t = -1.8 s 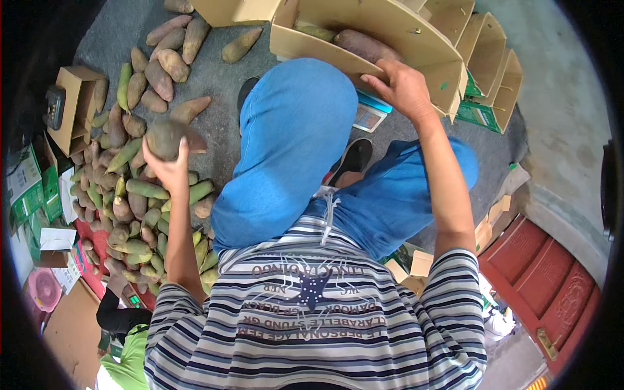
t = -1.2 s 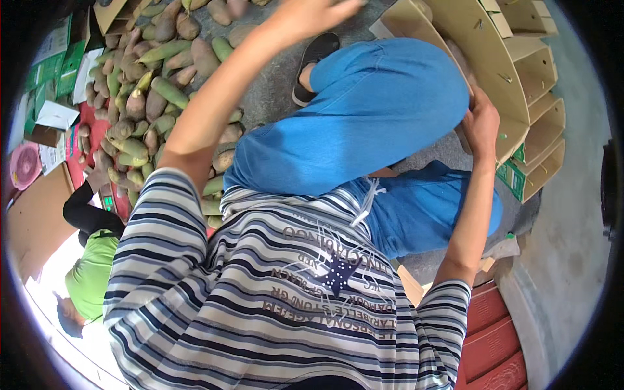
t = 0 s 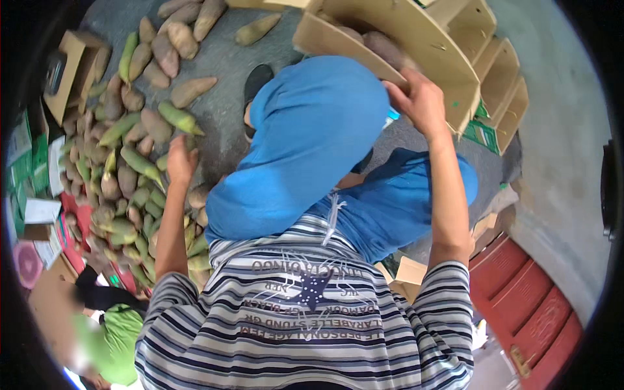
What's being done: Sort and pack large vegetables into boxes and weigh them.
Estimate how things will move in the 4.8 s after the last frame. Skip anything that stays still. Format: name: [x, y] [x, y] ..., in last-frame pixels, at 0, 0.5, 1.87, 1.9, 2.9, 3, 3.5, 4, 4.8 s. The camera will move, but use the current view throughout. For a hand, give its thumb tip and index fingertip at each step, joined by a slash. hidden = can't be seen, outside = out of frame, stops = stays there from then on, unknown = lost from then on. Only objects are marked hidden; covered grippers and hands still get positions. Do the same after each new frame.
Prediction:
cardboard produce box with green print: [392, 51] [395, 52] [402, 73] [401, 70] [384, 58] [384, 58] [384, 58] [391, 56] [407, 74]
long thick green radish: hidden outside [402, 36] [402, 36] [382, 30] [380, 31] [364, 33] [341, 40] [341, 40]
left hand: [193, 151]/[182, 135] outside [205, 164]/[201, 160] [203, 165]/[199, 160] [198, 125]/[199, 128] [199, 123]/[200, 126] [211, 3]/outside outside outside
right hand: [387, 85]/[400, 80] [385, 85]/[397, 81] [398, 70]/[404, 66] [395, 70]/[402, 65] [421, 33]/[432, 20] [417, 39]/[430, 31] [401, 60]/[416, 49] [463, 90]/[470, 92] [455, 133]/[454, 130]

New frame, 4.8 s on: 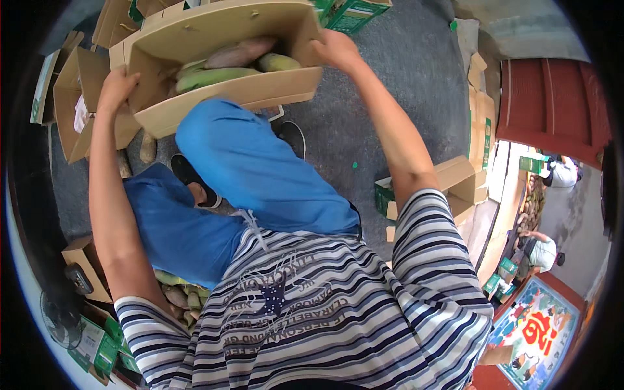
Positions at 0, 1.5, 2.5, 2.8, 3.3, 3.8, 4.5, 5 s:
cardboard produce box with green print: [222, 66] [401, 167] stops
cardboard produce box with yellow handles: [359, 14] outside [359, 71] outside [172, 90] [172, 96] [163, 99] [163, 86]
brown sweet potato: hidden hidden hidden hidden hidden [231, 263] [162, 235] hidden
left hand: [136, 74]/[131, 75] [156, 129]/[147, 115] [151, 134]/[139, 125] [152, 118]/[140, 106] [115, 214]/[113, 208] [229, 269]/[217, 265] [170, 231]/[157, 233] [152, 73]/[127, 62]
right hand: [312, 44]/[316, 41] [350, 9]/[358, 0] [375, 81]/[377, 81] [381, 25]/[384, 16] [223, 64]/[220, 55] [224, 73]/[225, 62] [220, 83]/[219, 73] [217, 82]/[215, 72]

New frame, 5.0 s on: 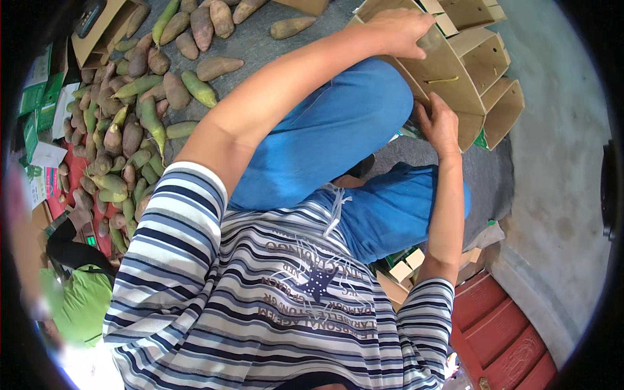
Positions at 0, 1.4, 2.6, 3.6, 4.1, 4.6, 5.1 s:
cardboard produce box with yellow handles: [429, 73] [409, 67] [411, 66] stops
plump brown sweet potato: hidden [145, 208] [145, 205] [256, 7] hidden hidden hidden
left hand: [426, 48]/[432, 18] [219, 128]/[205, 119] [166, 203]/[163, 185] [275, 14]/outside [267, 77]/[260, 59] [187, 200]/[185, 188] [186, 194]/[186, 188]

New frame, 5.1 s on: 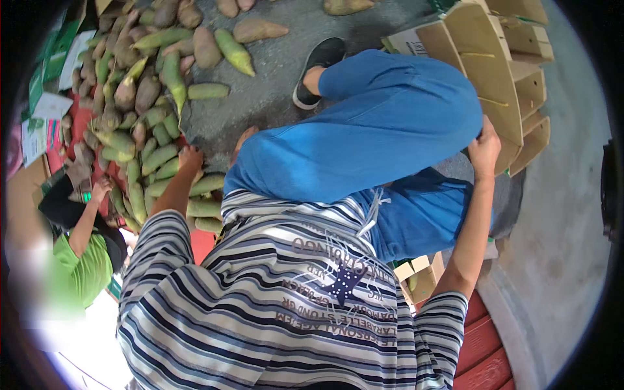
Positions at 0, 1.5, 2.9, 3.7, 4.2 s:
cardboard produce box with yellow handles: [466, 80] [465, 77] [470, 79] [458, 69] [472, 88]
pale green radish: [207, 183] [198, 169] [514, 103] [484, 90] [466, 85]
green radish with long thin root: [174, 80] [174, 80] [174, 80] [170, 82] [253, 54]
left hand: [196, 160]/[196, 153] [205, 163]/[202, 147] [497, 97]/[510, 76] [189, 111]/[189, 120] [251, 64]/[257, 72]

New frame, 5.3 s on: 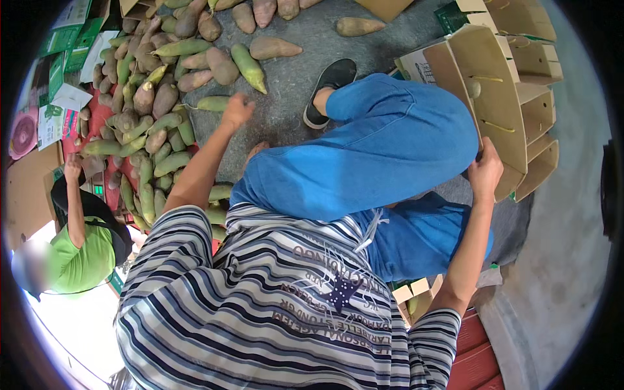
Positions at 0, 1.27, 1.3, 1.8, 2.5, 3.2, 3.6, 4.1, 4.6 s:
cardboard produce box with yellow handles: [470, 97] [471, 95] [471, 95] [481, 105] [482, 103] [470, 95] [476, 109] [479, 108] [473, 133]
oval brown sweet potato: [222, 65] [222, 65] [227, 74] [266, 78] [480, 120] stops
green radish with yellowish tip: [248, 67] [248, 67] [248, 67] [248, 67] [248, 67] [244, 66] [256, 83] [508, 78] hidden
left hand: [253, 106]/[244, 99] [225, 71]/[208, 64] [225, 74]/[207, 67] [250, 81]/[241, 78] [325, 61]/[321, 50] [270, 76]/[255, 67] [250, 90]/[248, 78] [470, 65]/[461, 21] [548, 182]/[561, 158]

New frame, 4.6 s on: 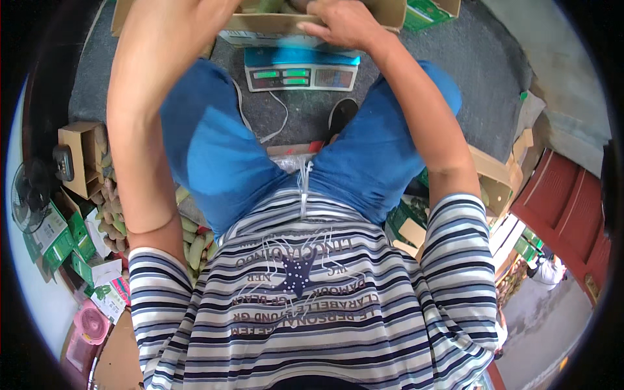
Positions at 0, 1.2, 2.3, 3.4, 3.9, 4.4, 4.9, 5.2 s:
cardboard produce box with yellow handles: [307, 19] [305, 2] [320, 2] [492, 139] stops
cardboard produce box with green and white print: [429, 12] [429, 12] [429, 12] [429, 12] outside [422, 53] [444, 48] outside
left hand: outside [255, 6]/outside outside [314, 47]/[309, 45] [273, 54]/[272, 43] [272, 58]/[266, 47] [267, 64]/[267, 57] [300, 67]/[293, 54]
right hand: [305, 27]/[315, 16] outside [411, 23]/[411, 27] [464, 77]/[464, 73] [418, 20]/[426, 17] [435, 115]/[442, 118] [459, 76]/[460, 75] [524, 60]/[524, 52]

